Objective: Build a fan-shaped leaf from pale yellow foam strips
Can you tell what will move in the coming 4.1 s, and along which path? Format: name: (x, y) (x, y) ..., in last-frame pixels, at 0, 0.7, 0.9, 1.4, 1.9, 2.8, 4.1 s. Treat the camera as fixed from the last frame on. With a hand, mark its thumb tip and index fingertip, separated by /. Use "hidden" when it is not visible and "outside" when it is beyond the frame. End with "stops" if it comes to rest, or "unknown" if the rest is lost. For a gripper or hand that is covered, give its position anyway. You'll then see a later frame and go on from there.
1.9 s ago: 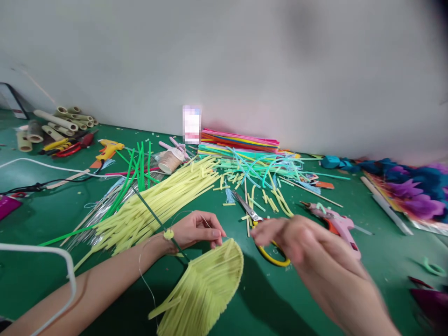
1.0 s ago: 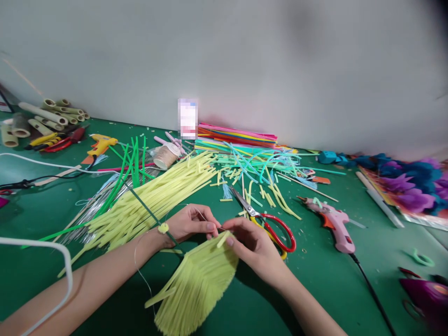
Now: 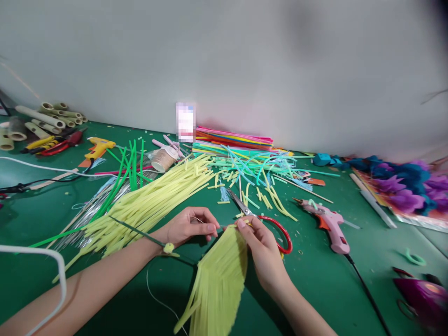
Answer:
left hand: (217, 229)/(216, 227) (226, 247)/(219, 240) (224, 245)/(220, 240) (223, 239)/(222, 234) (224, 232)/(218, 237) stops
right hand: (240, 219)/(239, 227) (239, 220)/(238, 226) (239, 219)/(237, 226) (238, 221)/(236, 229) (225, 229)/(223, 229) (231, 233)/(225, 233) (268, 209)/(267, 207)

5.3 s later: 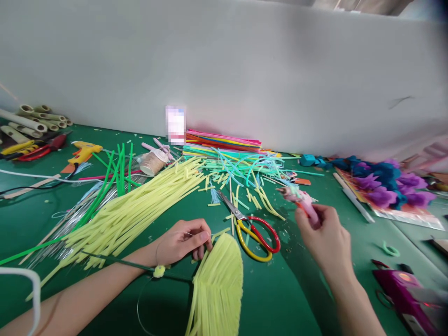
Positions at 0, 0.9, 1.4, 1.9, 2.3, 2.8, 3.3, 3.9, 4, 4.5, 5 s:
pink hot glue gun: (302, 201) (258, 216) (259, 216) (257, 216) (259, 217) (260, 216) (261, 216) (259, 217) (259, 217) (256, 216) (258, 212)
right hand: (297, 210)/(309, 208) (258, 226)/(270, 234) (261, 225)/(274, 236) (260, 225)/(272, 235) (261, 225)/(273, 235) (262, 225)/(275, 235) (263, 223)/(275, 234) (262, 225)/(273, 233) (261, 225)/(274, 234) (259, 225)/(270, 234) (261, 220)/(272, 227)

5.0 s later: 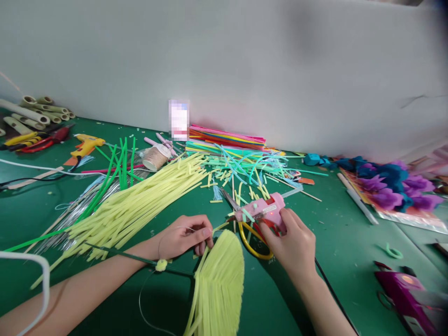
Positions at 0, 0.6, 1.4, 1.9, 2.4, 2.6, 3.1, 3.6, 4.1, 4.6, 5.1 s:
pale yellow fan-shaped leaf with green stem: (220, 282) (218, 281) (219, 280) (218, 282) (211, 285) (210, 287) (212, 285) (213, 289) (215, 290) (230, 278) (236, 267)
pink hot glue gun: (262, 210) (316, 216) (319, 219) stops
left hand: (212, 229)/(210, 240) (211, 232)/(209, 240) (214, 234)/(210, 241) (213, 235)/(210, 243) (212, 234)/(202, 240) (212, 235)/(202, 241) (212, 237)/(205, 244) (211, 240)/(208, 247) (212, 239)/(209, 246) (212, 268)/(207, 266) (210, 258)/(203, 261)
right hand: (264, 218)/(275, 225) (308, 213)/(335, 217) (236, 226)/(231, 225) (238, 231)/(231, 230) (219, 255)/(210, 251) (215, 258)/(207, 246) (221, 235)/(215, 235) (219, 240)/(217, 246) (221, 238)/(220, 246) (234, 225)/(232, 227) (230, 239)/(226, 227)

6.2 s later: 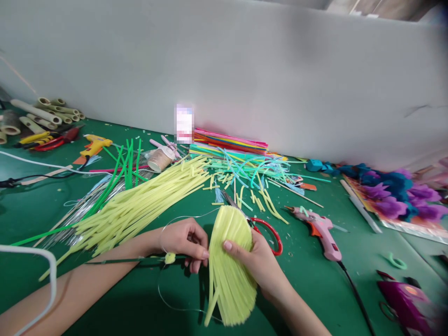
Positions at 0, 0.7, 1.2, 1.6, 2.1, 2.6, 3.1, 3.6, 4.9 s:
pale yellow fan-shaped leaf with green stem: (232, 265) (230, 268) (237, 248) (228, 245) (226, 246) (225, 248) (226, 248) (226, 254) (247, 223)
left hand: (211, 258)/(205, 266) (214, 257)/(202, 259) (215, 241)/(215, 238) (213, 240)/(205, 245) (211, 237)/(199, 248) (207, 237)/(199, 237) (209, 241)/(202, 242) (211, 262)/(205, 259) (210, 230)/(209, 225)
right hand: (224, 241)/(223, 233) (220, 245)/(221, 233) (242, 223)/(234, 222) (238, 226)/(228, 222) (235, 229)/(226, 225) (235, 230)/(226, 226) (235, 229)/(226, 225) (232, 230)/(223, 225) (253, 217)/(253, 208)

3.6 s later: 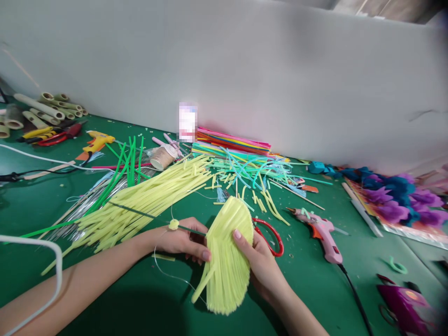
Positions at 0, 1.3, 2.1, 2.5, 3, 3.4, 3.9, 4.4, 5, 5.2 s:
pale yellow fan-shaped leaf with green stem: (228, 254) (250, 224) (250, 223) (201, 237) (177, 260) (178, 265) (180, 266) (181, 270) stops
left hand: (213, 261)/(207, 259) (213, 229)/(212, 225) (211, 221)/(208, 220) (192, 190)/(194, 192) (200, 204)/(196, 211) (212, 227)/(214, 223) (213, 239)/(217, 226) (213, 246)/(216, 230) (213, 230)/(213, 226) (213, 227)/(211, 228)
right hand: (235, 230)/(225, 225) (255, 218)/(255, 209) (258, 221)/(256, 208) (221, 262)/(210, 235) (232, 237)/(226, 226) (233, 235)/(233, 226) (222, 249)/(215, 250) (241, 226)/(239, 234) (252, 244)/(253, 251) (292, 212)/(291, 220)

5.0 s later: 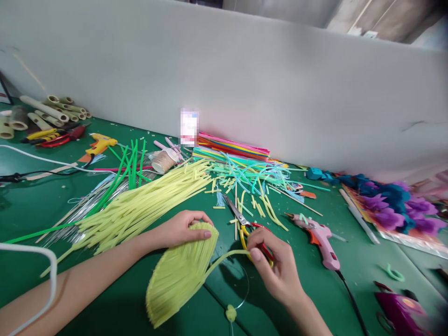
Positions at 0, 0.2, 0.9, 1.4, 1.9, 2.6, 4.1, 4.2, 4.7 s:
pink hot glue gun: (320, 233) (320, 233) (320, 229) (260, 215) (250, 220) stops
left hand: (213, 234)/(213, 230) (213, 231)/(210, 232) (213, 228)/(209, 233) (210, 225)/(203, 231) stops
right hand: (250, 248)/(251, 255) (289, 217)/(289, 225) (312, 230)/(329, 242) (255, 228)/(267, 224) (252, 233)/(262, 229) stops

